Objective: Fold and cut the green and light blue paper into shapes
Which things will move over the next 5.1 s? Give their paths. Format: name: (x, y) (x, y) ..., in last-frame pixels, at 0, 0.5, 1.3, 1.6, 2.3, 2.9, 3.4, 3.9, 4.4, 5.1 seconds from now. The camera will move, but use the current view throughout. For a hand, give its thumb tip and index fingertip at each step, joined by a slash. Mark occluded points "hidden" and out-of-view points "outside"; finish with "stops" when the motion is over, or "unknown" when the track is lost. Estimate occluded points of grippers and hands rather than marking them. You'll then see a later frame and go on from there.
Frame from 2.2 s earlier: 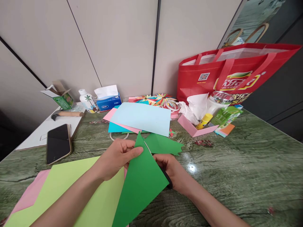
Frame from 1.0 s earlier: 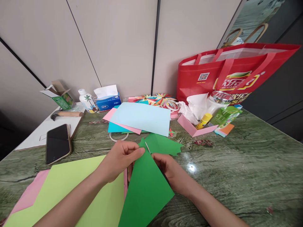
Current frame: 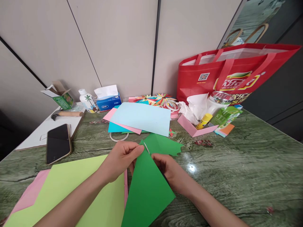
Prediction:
green paper triangle: (146, 192) (146, 193) (146, 193) (146, 194) (149, 198) (148, 196) (134, 158) (136, 163) (115, 128) (110, 135)
black-handled scissors: (151, 156) (152, 157) (152, 158) (153, 159) (152, 160) (156, 166) (173, 159) (168, 151) (162, 153) (155, 181)
left hand: (147, 147)/(137, 163) (146, 148)/(135, 164) (147, 148)/(138, 165) (147, 148)/(137, 164) (149, 150)/(138, 167) (148, 148)/(138, 165) (125, 126)/(122, 139) (130, 131)/(130, 134) (97, 125)/(96, 121) (147, 171)/(150, 163)
right hand: (144, 184)/(147, 173) (144, 184)/(148, 174) (144, 183)/(148, 175) (147, 176)/(149, 176) (144, 183)/(148, 175) (143, 180)/(149, 176) (172, 172)/(160, 162) (154, 153)/(156, 146) (148, 159)/(151, 149) (164, 213)/(138, 186)

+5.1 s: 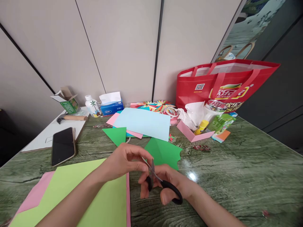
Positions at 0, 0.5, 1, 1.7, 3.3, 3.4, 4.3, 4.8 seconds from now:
green paper triangle: (117, 136) (117, 136) (117, 136) (117, 136) hidden hidden (142, 143) (142, 146)
green paper with scalloped edges: (162, 153) (162, 153) (159, 150) (148, 153) (149, 143) (149, 143) (152, 129) (150, 129)
black-handled scissors: (157, 179) (185, 145) (158, 164) (183, 143) (173, 145) (173, 144) (179, 145) (179, 144)
left hand: (150, 170)/(153, 163) (160, 225)/(157, 221) (178, 215)/(182, 220) (142, 148)/(128, 155) unknown
right hand: (166, 205)/(141, 184) (179, 153)/(171, 150) (165, 167)/(155, 164) (170, 144)/(172, 137) (163, 146)/(167, 142) (163, 146)/(167, 142) (166, 145)/(169, 139) (164, 146)/(170, 140)

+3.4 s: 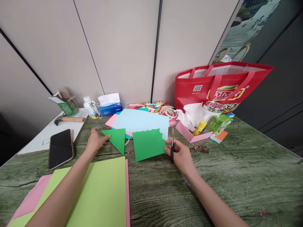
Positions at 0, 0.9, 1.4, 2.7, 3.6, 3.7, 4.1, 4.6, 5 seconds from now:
green paper triangle: hidden (142, 144) (141, 148) (142, 144) (141, 144) (142, 146) (136, 148) (137, 149) (134, 149)
green paper with scalloped edges: (149, 144) (151, 131) (149, 131) (151, 128) (153, 130) (153, 130) (151, 134) (150, 133) (146, 130)
black-handled scissors: (172, 146) (178, 146) (178, 145) (176, 147) (177, 148) (177, 148) (172, 151) (172, 150) (159, 178)
right hand: (162, 148)/(166, 143) (165, 147)/(168, 140) (164, 147)/(169, 141) (163, 148)/(168, 141) (164, 146)/(169, 142) (164, 147)/(169, 143) (158, 152)/(161, 148) (159, 150)/(162, 144) (155, 166)/(152, 170)

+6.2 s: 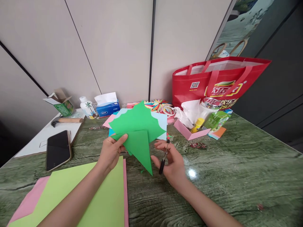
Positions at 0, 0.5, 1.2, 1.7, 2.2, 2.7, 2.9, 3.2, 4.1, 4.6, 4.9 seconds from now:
green paper triangle: (139, 146) (135, 146) (142, 138) (140, 136) (142, 138) (142, 138) (142, 139) (144, 138) (145, 140) (146, 141) (169, 126)
green paper with scalloped edges: (138, 123) (137, 124) (138, 131) (136, 133) (139, 141) (137, 139) (137, 139) (139, 138) (139, 148) (140, 149) (136, 140)
black-handled scissors: (164, 158) (157, 161) (166, 150) (168, 147) (169, 145) (171, 147) (170, 148) (170, 148) (169, 149) (169, 150) (185, 143)
left hand: (130, 135)/(129, 135) (127, 134)/(125, 134) (133, 138)/(131, 133) (129, 136)/(129, 132) (132, 137)/(132, 137) (128, 135)/(128, 138) (128, 135)/(127, 137) (132, 138)/(130, 131) (133, 138)/(132, 137) (135, 140)/(134, 139) (129, 134)/(130, 136)
right hand: (155, 156)/(157, 150) (146, 163)/(152, 160) (158, 149)/(162, 147) (157, 148)/(163, 143) (157, 147)/(165, 146) (159, 146)/(164, 146) (156, 150)/(162, 147) (157, 149)/(162, 145) (157, 149)/(162, 146) (155, 151)/(162, 146) (172, 141)/(177, 138)

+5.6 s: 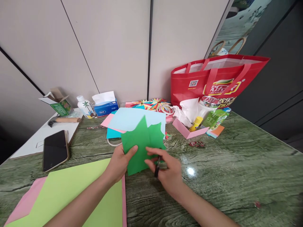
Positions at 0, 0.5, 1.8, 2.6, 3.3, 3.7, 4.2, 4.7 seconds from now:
green paper triangle: (142, 137) (147, 152) (145, 144) (145, 145) (149, 143) stops
green paper with scalloped edges: (145, 149) (147, 165) (149, 156) (152, 159) (156, 155) stops
black-handled scissors: (158, 165) (169, 147) (172, 147) (180, 141) (183, 139) stops
left hand: (141, 147)/(142, 142) (145, 155)/(142, 147) (145, 152)/(142, 143) (144, 151)/(147, 147) (147, 155)/(151, 152) (146, 156)/(152, 153) (146, 155)/(151, 154) (146, 154)/(146, 159)
right hand: (149, 160)/(149, 149) (155, 149)/(165, 143) (157, 147)/(161, 137) (163, 141)/(168, 134) (166, 139)/(172, 131) stops

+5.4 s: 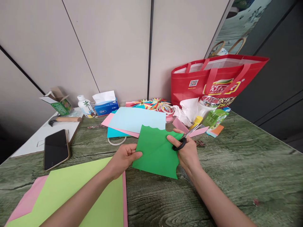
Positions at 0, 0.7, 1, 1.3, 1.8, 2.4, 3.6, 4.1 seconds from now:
green paper with scalloped edges: (157, 153) (158, 153) (159, 154) (158, 153) (158, 152) (158, 147) (148, 152) (157, 150)
black-handled scissors: (185, 138) (183, 138) (182, 138) (182, 137) (182, 137) (189, 138) (200, 150) (194, 136)
left hand: (147, 153)/(147, 157) (147, 156)/(148, 157) (147, 158)/(146, 162) (148, 157)/(143, 163) (147, 155)/(134, 163) (144, 151)/(142, 156) (125, 148)/(136, 143) (137, 149)/(132, 158)
right hand: (168, 137)/(174, 128) (167, 137)/(173, 130) (166, 138)/(172, 133) (166, 138)/(171, 133) (167, 136)/(171, 133) (171, 136)/(178, 127) (173, 143)/(187, 138) (174, 135)/(185, 126)

